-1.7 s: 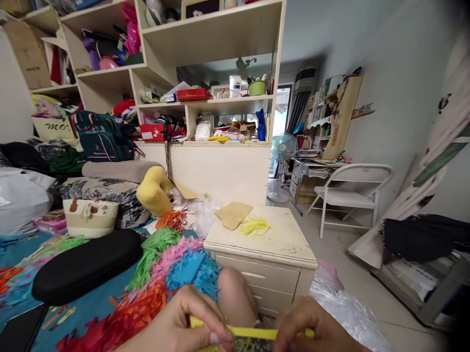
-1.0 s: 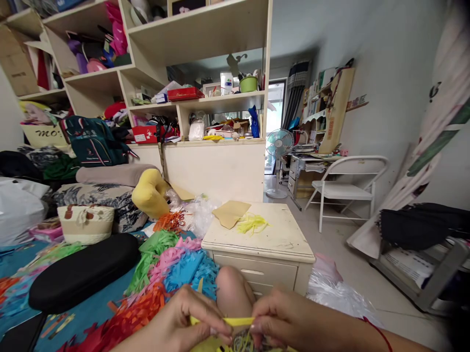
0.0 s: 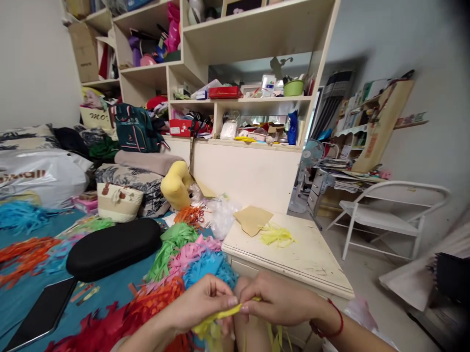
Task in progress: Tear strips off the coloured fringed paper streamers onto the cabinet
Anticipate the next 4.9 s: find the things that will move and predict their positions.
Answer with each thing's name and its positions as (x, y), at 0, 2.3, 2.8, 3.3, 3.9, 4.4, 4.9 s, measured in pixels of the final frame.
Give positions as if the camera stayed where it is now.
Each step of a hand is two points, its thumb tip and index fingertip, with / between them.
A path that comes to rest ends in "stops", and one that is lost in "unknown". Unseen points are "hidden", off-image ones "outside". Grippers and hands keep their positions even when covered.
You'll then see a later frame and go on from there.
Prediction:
yellow fringed paper streamer: (217, 321) hidden (238, 293) (249, 299) (250, 298) (205, 309) (278, 242)
right hand: (240, 311)/(244, 328) (207, 253)/(206, 257) (242, 292)/(241, 293) (254, 294)/(254, 297) (253, 297)/(252, 296) (257, 296)/(261, 305) (306, 226)/(304, 233)

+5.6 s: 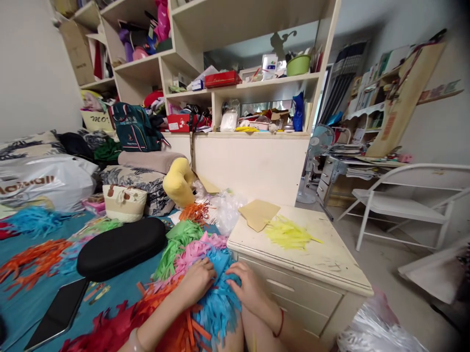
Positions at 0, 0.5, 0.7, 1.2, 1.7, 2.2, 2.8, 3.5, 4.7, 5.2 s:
blue fringed paper streamer: (219, 279) (215, 258) (207, 248) (224, 222) (267, 281) (289, 347) outside (276, 349) outside outside
left hand: (214, 277)/(214, 284) (204, 245)/(207, 247) (195, 229)/(198, 230) (218, 209)/(219, 202) (253, 265)/(244, 276) (255, 337)/(257, 347) (274, 349)/outside (244, 341)/outside outside outside
right hand: (229, 280)/(223, 276) (236, 271)/(232, 259) (221, 265)/(224, 243) (233, 210)/(223, 206) (282, 282)/(275, 243) outside outside (288, 346)/(289, 351) outside outside

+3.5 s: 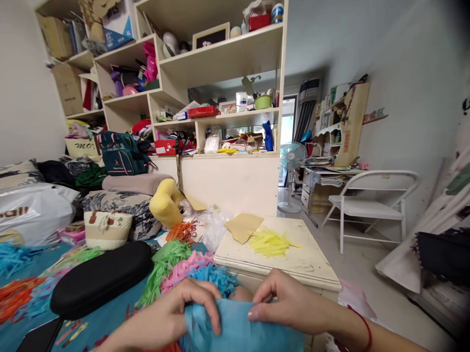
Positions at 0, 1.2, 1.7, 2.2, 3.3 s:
blue fringed paper streamer: (239, 326) (252, 337) (254, 340) (261, 342) (251, 340)
left hand: (212, 319)/(217, 336) (226, 336)/(236, 343) (219, 347)/outside outside/(232, 351) unknown
right hand: (247, 321)/(253, 330) (290, 350)/outside outside outside (288, 347)/outside

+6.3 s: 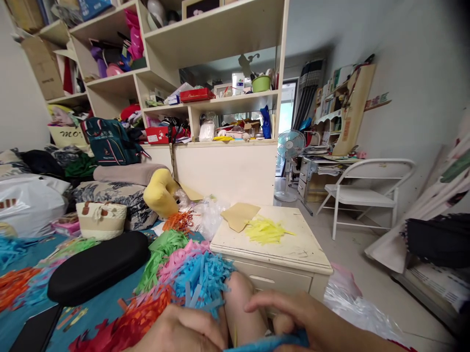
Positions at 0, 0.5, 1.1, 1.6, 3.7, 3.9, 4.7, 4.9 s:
blue fringed paper streamer: (263, 343) (247, 344) (244, 321) (221, 311) hidden (190, 239) (208, 279) (213, 284)
right hand: outside/(245, 323) (263, 346)/outside (253, 317)/(258, 351) (231, 294)/(241, 313) (207, 221)/(209, 218) (205, 220)/(206, 220) (215, 276)/(216, 277) (217, 280)/(217, 281)

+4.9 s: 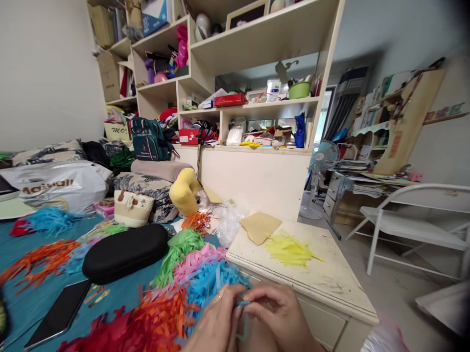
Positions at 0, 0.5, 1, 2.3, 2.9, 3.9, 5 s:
blue fringed paper streamer: (242, 313) (250, 291) (300, 229) (301, 242) stops
blue fringed paper streamer: hidden hidden (213, 287) (213, 287) (213, 287) (211, 278) (254, 236)
left hand: (235, 304)/(247, 294) (248, 293)/(250, 303) (201, 268)/(209, 268) (205, 297)/(202, 294) (205, 285)/(204, 292) (205, 266)/(210, 270) (218, 267)/(215, 246)
right hand: (241, 305)/(241, 305) (249, 286)/(252, 299) (322, 235)/(324, 243) (216, 284)/(211, 282) (216, 286)/(210, 282) (216, 284)/(215, 260) (263, 210)/(254, 210)

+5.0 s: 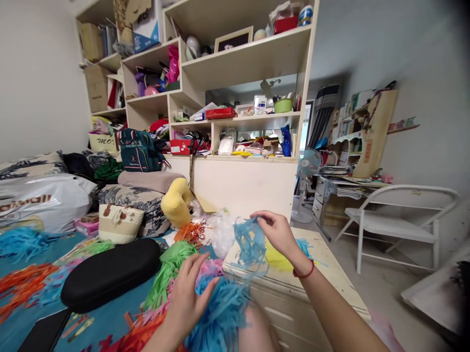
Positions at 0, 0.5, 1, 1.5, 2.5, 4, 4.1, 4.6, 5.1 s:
blue fringed paper streamer: (250, 242) (262, 292) (269, 310) outside outside outside outside outside outside
left hand: (216, 277)/(212, 256) (251, 277)/(250, 281) (248, 300)/(251, 281) (245, 330)/(262, 310) outside outside outside outside (249, 346)/outside
right hand: (258, 217)/(249, 217) (291, 277)/(276, 263) (298, 297)/(296, 303) outside outside outside/(307, 335) outside outside/(301, 344) (336, 346)/outside

